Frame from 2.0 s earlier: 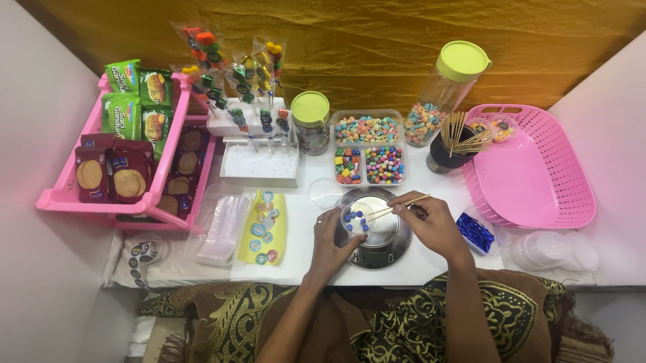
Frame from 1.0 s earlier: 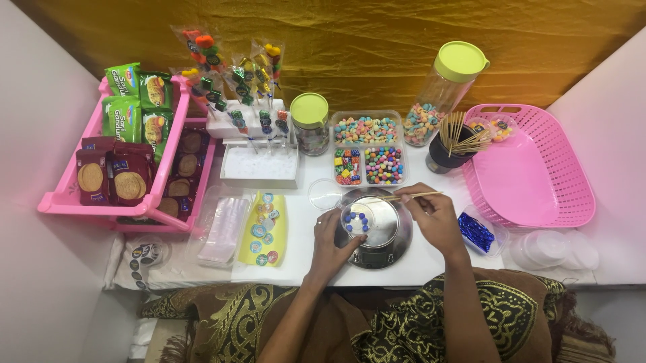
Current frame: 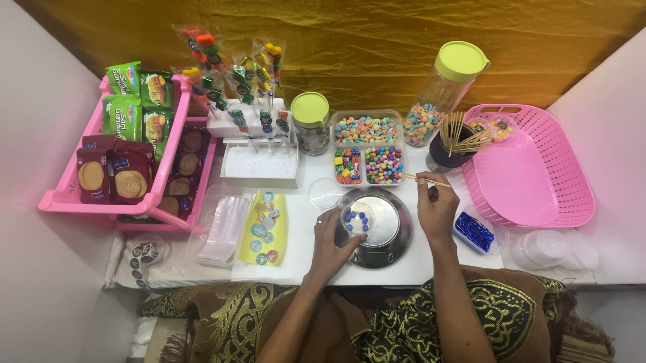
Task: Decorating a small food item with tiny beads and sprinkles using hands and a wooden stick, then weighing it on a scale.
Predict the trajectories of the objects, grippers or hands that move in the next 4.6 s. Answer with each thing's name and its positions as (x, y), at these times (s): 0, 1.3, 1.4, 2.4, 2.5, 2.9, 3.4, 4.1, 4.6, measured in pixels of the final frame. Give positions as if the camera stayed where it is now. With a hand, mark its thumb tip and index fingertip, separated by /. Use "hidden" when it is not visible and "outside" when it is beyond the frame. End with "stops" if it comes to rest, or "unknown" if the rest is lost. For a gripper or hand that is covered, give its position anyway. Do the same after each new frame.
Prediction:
pair of thin wooden sticks: (420, 179) (417, 178) (415, 178) (410, 181) (410, 181) (411, 181) (417, 183) (394, 191) (384, 196)
right hand: (423, 181)/(417, 178) (421, 180)/(415, 177) (421, 180)/(414, 176) (409, 181)/(403, 177) (409, 181)/(403, 177) (411, 182)/(404, 178) (413, 183)/(406, 177) (395, 196)/(392, 188) (382, 197)/(381, 188)

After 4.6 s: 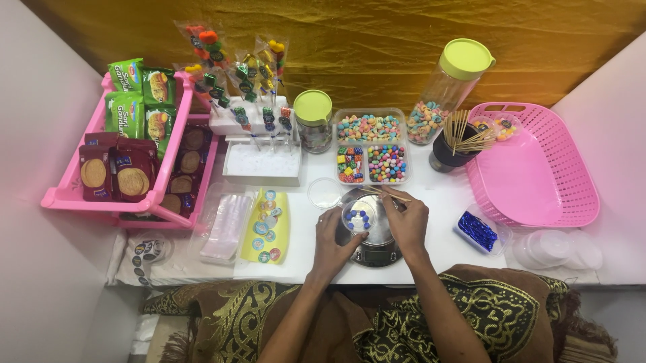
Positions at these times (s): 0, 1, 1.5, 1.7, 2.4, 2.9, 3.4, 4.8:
pair of thin wooden sticks: (387, 195) (384, 196) (388, 195) (396, 195) (389, 213) (384, 217) stops
right hand: (384, 196)/(383, 187) (380, 195)/(377, 190) (388, 195)/(382, 191) (395, 196)/(390, 191) (387, 215)/(379, 207) (381, 219)/(374, 213) stops

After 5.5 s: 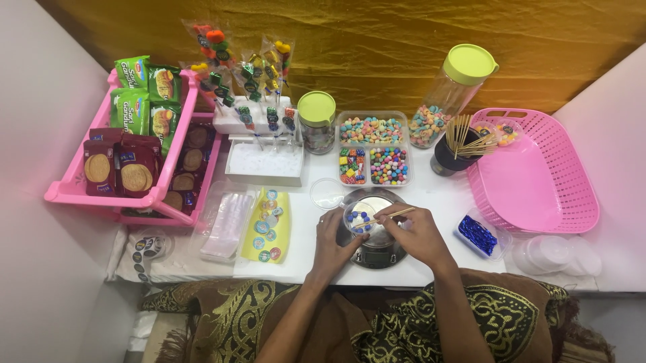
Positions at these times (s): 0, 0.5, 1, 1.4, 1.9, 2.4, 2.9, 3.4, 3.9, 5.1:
pair of thin wooden sticks: (384, 218) (392, 209) (421, 187) (414, 185) (412, 185) (409, 186) (409, 186) (411, 196) (394, 205) (415, 195)
right hand: (380, 218)/(374, 215) (392, 210)/(384, 206) (417, 187)/(414, 177) (413, 186)/(410, 177) (406, 184)/(401, 177) (404, 185)/(399, 178) (404, 184)/(399, 179) (411, 197)/(405, 193) (393, 206)/(385, 201) (408, 195)/(402, 188)

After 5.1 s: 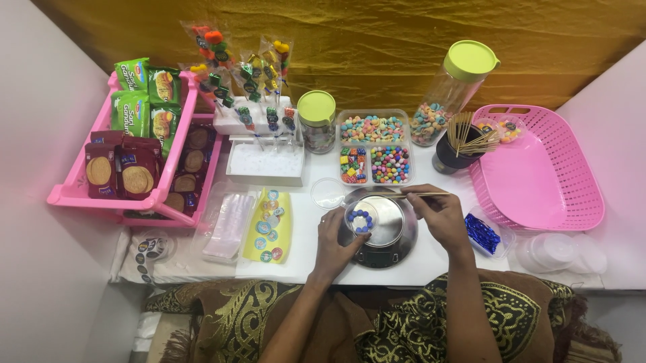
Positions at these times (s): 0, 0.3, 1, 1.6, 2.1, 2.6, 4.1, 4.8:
pair of thin wooden sticks: (416, 195) (422, 181) (414, 182) (416, 184) (408, 188) (406, 187) (390, 209) (393, 208)
right hand: (409, 194)/(402, 187) (416, 181)/(413, 174) (409, 181)/(405, 174) (411, 181)/(405, 175) (402, 185)/(396, 179) (398, 185)/(392, 179) (387, 213)/(380, 208) (391, 210)/(383, 205)

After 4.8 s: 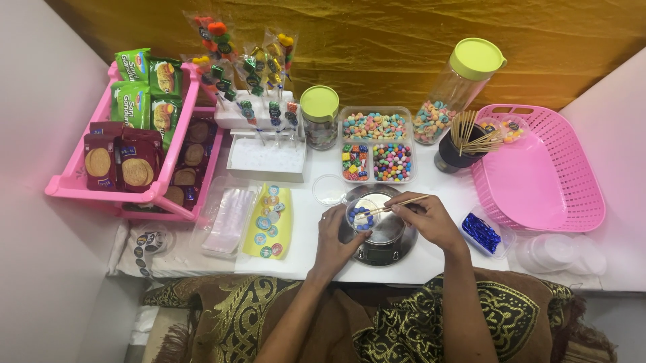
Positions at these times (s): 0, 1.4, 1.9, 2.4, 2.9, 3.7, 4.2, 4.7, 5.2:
pair of thin wooden sticks: (395, 205) (418, 184) (414, 184) (412, 185) (410, 184) (417, 184) (429, 182) stops
right hand: (393, 207)/(384, 201) (412, 182)/(406, 177) (408, 183)/(402, 179) (404, 183)/(398, 180) (405, 183)/(398, 180) (410, 181)/(404, 176) (421, 179)/(416, 172) (422, 178)/(421, 168) (423, 180)/(422, 172)

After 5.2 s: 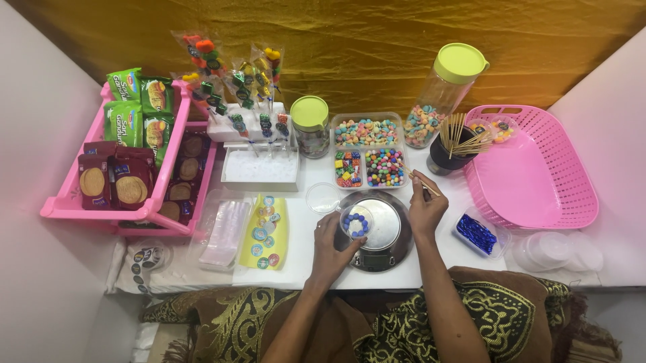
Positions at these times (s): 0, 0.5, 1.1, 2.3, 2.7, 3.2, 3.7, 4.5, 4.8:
pair of thin wooden sticks: (421, 183) (396, 202) (386, 211) (415, 188) (419, 187) (410, 188) (416, 188) stops
right hand: (416, 183)/(415, 175) (397, 201)/(390, 196) (384, 213)/(376, 209) (411, 184)/(408, 176) (416, 185)/(413, 177) (405, 185)/(401, 178) (412, 185)/(409, 178) (417, 185)/(414, 178) (413, 186)/(409, 179)

